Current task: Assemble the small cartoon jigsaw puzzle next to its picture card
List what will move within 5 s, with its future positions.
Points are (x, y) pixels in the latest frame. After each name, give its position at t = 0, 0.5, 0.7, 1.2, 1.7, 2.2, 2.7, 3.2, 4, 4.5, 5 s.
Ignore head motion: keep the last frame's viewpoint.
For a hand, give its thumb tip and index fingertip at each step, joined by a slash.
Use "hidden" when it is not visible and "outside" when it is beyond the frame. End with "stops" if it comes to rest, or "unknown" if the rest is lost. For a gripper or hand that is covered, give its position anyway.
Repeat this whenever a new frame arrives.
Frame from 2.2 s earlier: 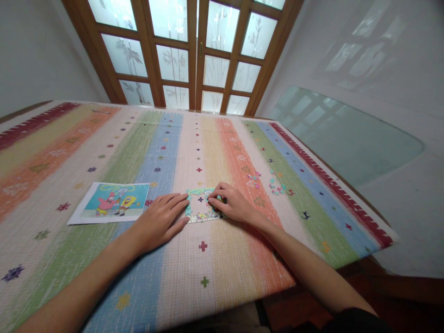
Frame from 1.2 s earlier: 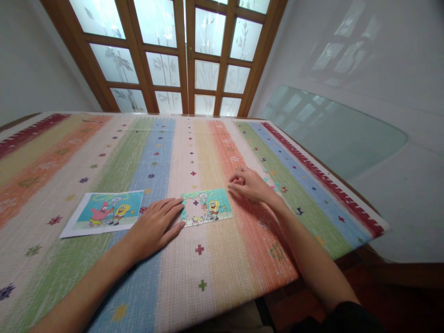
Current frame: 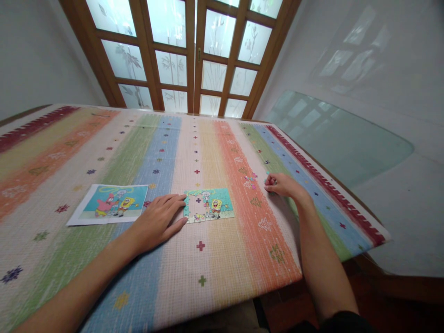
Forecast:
pink and pale blue puzzle piece: hidden (263, 187) (263, 187) (241, 186) (217, 200) (216, 203) (214, 206) stops
left hand: (185, 218)/(185, 210) (184, 219)/(185, 211) (184, 217)/(185, 212) (183, 217)/(186, 210) (182, 215)/(184, 210) (178, 210)/(177, 213) (178, 209)/(172, 217) (178, 211)/(174, 214) (185, 220)/(169, 226) stops
right hand: (267, 188)/(268, 188) (265, 188)/(264, 188) (265, 188)/(264, 188) (240, 188)/(241, 189) (219, 202)/(215, 204) (220, 206)/(215, 208) (216, 208)/(215, 211) (217, 212)/(215, 213) (220, 213)/(217, 212) (220, 210)/(217, 211) (215, 211)/(217, 212)

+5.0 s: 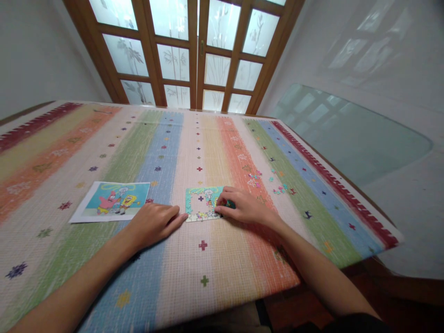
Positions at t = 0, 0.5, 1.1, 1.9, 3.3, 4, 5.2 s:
pink and pale blue puzzle piece: (216, 206) (209, 207) (209, 207) (212, 207) (242, 181) (238, 183) (238, 183)
left hand: (185, 216)/(171, 225) (185, 216)/(172, 224) (185, 216)/(172, 223) (184, 216)/(172, 224) (178, 211)/(172, 215) (177, 213)/(172, 220) (179, 213)/(173, 219)
right hand: (217, 210)/(219, 211) (211, 209)/(211, 211) (213, 209)/(212, 213) (219, 208)/(212, 212) (243, 182)/(242, 183) (278, 183)/(269, 184) (262, 176)/(256, 173)

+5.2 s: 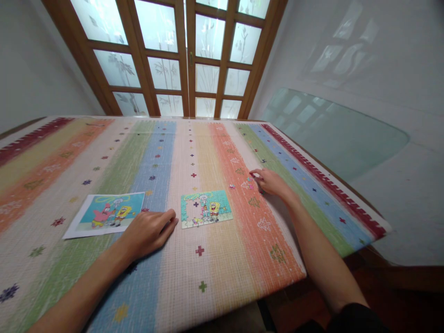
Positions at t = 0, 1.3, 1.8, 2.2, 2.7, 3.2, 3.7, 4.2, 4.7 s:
pink puzzle piece: (253, 174) (198, 212) stops
pink puzzle piece: (249, 181) (249, 181) (249, 181) (249, 181) (249, 181) (249, 181) (248, 182) (246, 185) (200, 211)
left hand: (175, 220)/(169, 227) (191, 234)/(196, 230) (194, 239)/(205, 220) (196, 243)/(206, 218) (196, 242)/(206, 217) (194, 238)/(204, 218) (192, 235)/(203, 220) (182, 223)/(190, 210) (188, 229)/(198, 222)
right hand: (255, 178)/(249, 175) (199, 215)/(196, 215) (208, 199)/(205, 202) (224, 190)/(221, 193) (262, 168)/(258, 169) (252, 187)/(251, 188) (249, 189)/(250, 189) (246, 191)/(247, 189) (202, 212)/(197, 213)

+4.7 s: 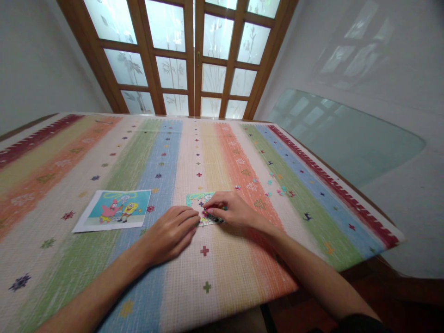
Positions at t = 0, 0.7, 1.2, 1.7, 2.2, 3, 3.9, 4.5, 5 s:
teal and pink puzzle piece: (268, 195) (268, 195) (268, 195) (268, 195) (268, 195) (268, 194) (268, 194) (268, 195) (254, 191)
right hand: (207, 212)/(203, 213) (199, 213)/(195, 215) (221, 196)/(215, 201) (229, 193)/(221, 197) (232, 192)/(228, 195) (269, 193)/(271, 196) (286, 185)/(284, 188) (269, 198)/(272, 197) (251, 193)/(255, 193)

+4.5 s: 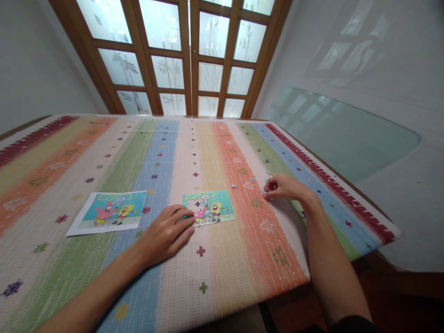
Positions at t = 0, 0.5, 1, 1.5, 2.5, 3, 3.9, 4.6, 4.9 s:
teal and pink puzzle piece: (265, 193) (251, 190) (204, 204) (204, 205) (200, 203) (200, 204) stops
right hand: (266, 196)/(269, 196) (248, 192)/(252, 192) (205, 203)/(205, 204) (204, 206)/(204, 205) (201, 204)/(200, 204) (207, 203)/(199, 204) (246, 178)/(241, 177) (272, 180)/(261, 178) (281, 178)/(270, 176)

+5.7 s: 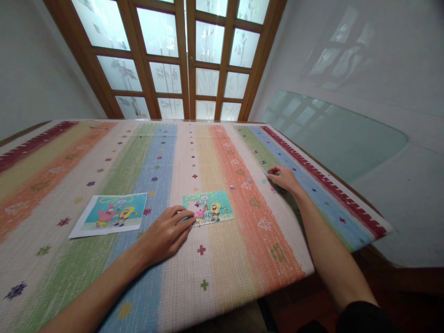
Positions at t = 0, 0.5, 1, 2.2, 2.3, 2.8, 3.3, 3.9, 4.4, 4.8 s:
teal puzzle piece: (268, 175) (266, 174) (211, 195) (196, 202) stops
left hand: (188, 227)/(200, 223) (187, 226)/(198, 223) (183, 217)/(190, 206) (190, 219)/(196, 208) (190, 219)/(197, 208) (192, 220)/(197, 208) (189, 217)/(195, 207) (183, 214)/(190, 204) stops
right hand: (268, 176)/(267, 175) (267, 175)/(267, 175) (212, 195)/(213, 194) (205, 205)/(198, 205) (205, 205)/(198, 205) (206, 206)/(198, 206) (211, 201)/(200, 203) (217, 195)/(208, 195) (273, 190)/(266, 187) (274, 192)/(271, 192)

